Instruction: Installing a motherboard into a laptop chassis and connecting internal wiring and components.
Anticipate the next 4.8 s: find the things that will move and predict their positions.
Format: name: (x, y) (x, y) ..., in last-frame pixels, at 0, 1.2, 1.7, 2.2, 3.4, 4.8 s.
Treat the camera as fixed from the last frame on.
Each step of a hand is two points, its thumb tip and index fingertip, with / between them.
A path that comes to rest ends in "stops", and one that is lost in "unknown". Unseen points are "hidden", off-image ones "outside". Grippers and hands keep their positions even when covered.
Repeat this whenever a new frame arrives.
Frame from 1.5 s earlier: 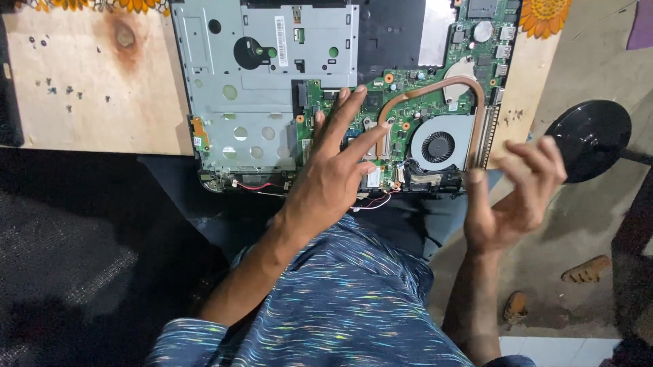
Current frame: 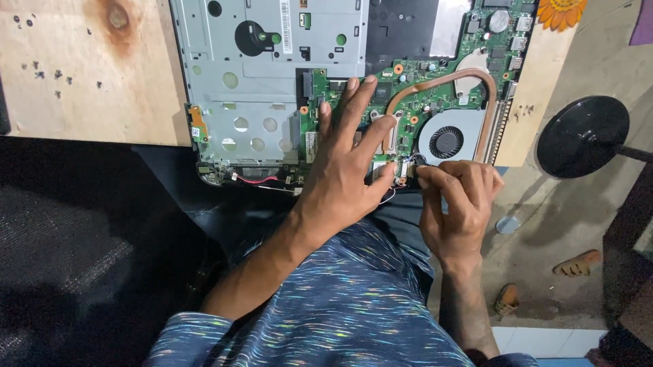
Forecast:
left hand: (392, 161)/(397, 124) (407, 172)/(400, 121) (405, 171)/(398, 121) (405, 178)/(402, 122) (386, 177)/(417, 165) (386, 180)/(410, 163)
right hand: (425, 173)/(422, 171) (415, 175)/(421, 169) (417, 176)/(417, 166) (412, 179)/(418, 167) (423, 171)/(421, 167) (417, 175)/(427, 170)

